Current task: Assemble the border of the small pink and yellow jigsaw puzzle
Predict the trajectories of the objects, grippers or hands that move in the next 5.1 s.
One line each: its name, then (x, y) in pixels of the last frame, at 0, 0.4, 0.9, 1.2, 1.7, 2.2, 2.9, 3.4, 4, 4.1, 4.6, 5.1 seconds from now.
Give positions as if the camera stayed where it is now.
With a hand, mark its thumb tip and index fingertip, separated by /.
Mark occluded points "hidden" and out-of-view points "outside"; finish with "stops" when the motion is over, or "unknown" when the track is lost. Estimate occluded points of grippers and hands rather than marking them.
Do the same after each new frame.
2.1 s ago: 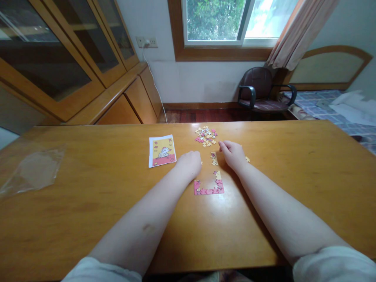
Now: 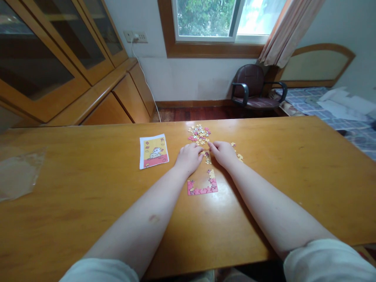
yellow jigsaw edge piece: (203, 153) (204, 153) (203, 154) (201, 158) (192, 169) (194, 169) stops
left hand: (203, 154)/(204, 152) (203, 153)/(204, 152) (202, 154)/(201, 153) (199, 159)/(198, 158) (185, 161)/(183, 158) (194, 171)/(192, 169) (185, 158)/(188, 157) stops
right hand: (209, 143)/(211, 153) (208, 144)/(210, 154) (208, 144)/(211, 154) (208, 144)/(210, 154) (208, 145)/(210, 154) (207, 145)/(210, 154) (260, 110)/(250, 124) (235, 134)/(234, 138) (223, 150)/(224, 148) stops

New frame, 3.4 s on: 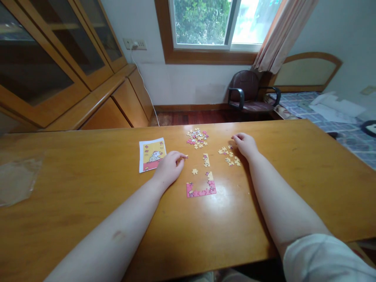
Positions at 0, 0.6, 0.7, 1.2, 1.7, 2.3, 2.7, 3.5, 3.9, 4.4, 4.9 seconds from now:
yellow jigsaw edge piece: (221, 151) (221, 152) (221, 151) (220, 151) (220, 151) (221, 152) (222, 153) (213, 154) (196, 166) (193, 166) (190, 165)
left hand: (182, 160)/(186, 159) (183, 160)/(187, 160) (183, 160)/(187, 159) (183, 160)/(187, 159) (183, 159)/(187, 159) (184, 159)/(188, 159) (184, 159)/(188, 159) (185, 160)/(189, 161) (192, 166)/(194, 167) (191, 166)/(195, 161) (189, 164)/(193, 160)
right hand: (232, 137)/(232, 140) (221, 152)/(222, 151) (221, 153)/(222, 151) (219, 153)/(222, 153) (220, 153)/(221, 151) (221, 154)/(221, 152) (222, 155)/(222, 152) (215, 155)/(213, 155) (199, 167)/(198, 164) (198, 164)/(199, 162) (206, 153)/(206, 154)

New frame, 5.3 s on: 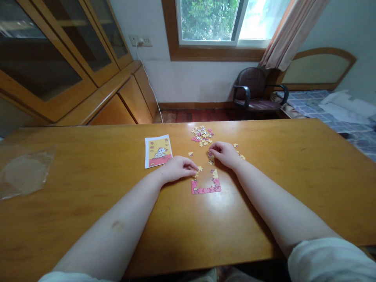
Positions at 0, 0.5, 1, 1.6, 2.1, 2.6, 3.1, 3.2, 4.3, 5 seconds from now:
yellow jigsaw edge piece: (200, 168) (200, 168) (200, 168) (200, 168) (200, 168) (200, 168) (200, 168) (200, 168) (193, 164) (193, 165)
left hand: (196, 174)/(197, 172) (194, 177)/(194, 175) (195, 178)/(195, 177) (194, 177)/(194, 177) (194, 177)/(194, 177) (193, 176)/(195, 177) (195, 170)/(196, 168) (195, 169)/(198, 165) (193, 166)/(190, 165) (189, 167)/(190, 165)
right hand: (211, 151)/(210, 152) (204, 202)/(198, 192) (200, 216)/(195, 189) (199, 215)/(195, 189) (198, 215)/(197, 192) (198, 215)/(195, 188) (196, 211)/(197, 192) (196, 211)/(197, 192) (196, 208)/(199, 194) (196, 202)/(199, 192)

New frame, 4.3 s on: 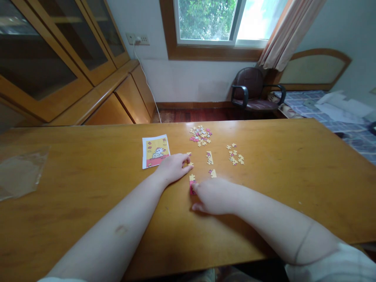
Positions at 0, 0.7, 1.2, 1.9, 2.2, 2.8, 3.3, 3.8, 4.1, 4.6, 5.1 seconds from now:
left hand: (191, 166)/(188, 165) (187, 167)/(188, 165) (188, 167)/(188, 164) (188, 167)/(188, 165) (184, 159)/(185, 159) stops
right hand: (194, 209)/(197, 194) (195, 203)/(198, 192) (194, 202)/(198, 192) (195, 205)/(198, 194) (215, 172)/(217, 173) (243, 148)/(241, 147) (240, 149)/(239, 149) (233, 155)/(230, 154) (235, 154)/(233, 153) (237, 165)/(235, 164) (235, 167)/(232, 165)

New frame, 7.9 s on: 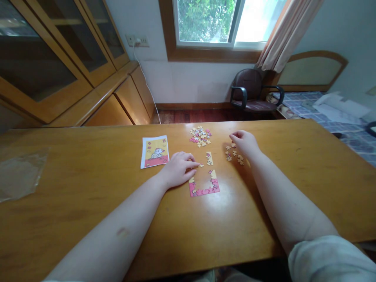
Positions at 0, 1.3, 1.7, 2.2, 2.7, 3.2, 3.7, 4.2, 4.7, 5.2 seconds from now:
yellow patterned jigsaw piece: (227, 153) (224, 155) (224, 155) (199, 155) (194, 159) (194, 159) (191, 159) stops
left hand: (196, 170)/(201, 167) (191, 163)/(196, 163) (191, 163)/(196, 164) (194, 165)/(198, 156) (194, 163)/(194, 158) (188, 158)/(187, 155) (189, 158)/(188, 156) (190, 158)/(188, 156) (188, 160)/(187, 159) (188, 159)/(187, 160)
right hand: (231, 136)/(230, 138) (226, 158)/(223, 155) (226, 159)/(223, 157) (201, 159)/(200, 154) (194, 162)/(198, 158) (197, 161)/(195, 158) (193, 164)/(192, 157) unknown

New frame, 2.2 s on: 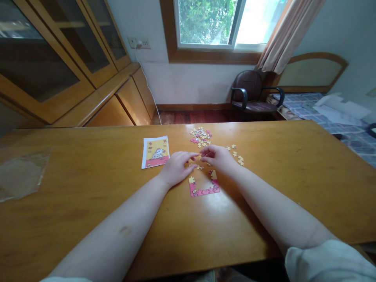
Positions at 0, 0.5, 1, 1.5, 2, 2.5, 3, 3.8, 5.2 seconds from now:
yellow patterned jigsaw piece: (200, 155) (195, 159) (194, 159) (192, 159) stops
left hand: (195, 165)/(199, 157) (195, 164)/(195, 159) (189, 158)/(188, 156) (189, 159)/(189, 156) (190, 159)/(189, 156) (188, 160)/(187, 159) (189, 160)/(188, 160) (188, 159)/(188, 159) (185, 157)/(186, 158)
right hand: (202, 159)/(200, 155) (195, 162)/(199, 158) (197, 162)/(196, 159) (194, 164)/(193, 158) unknown

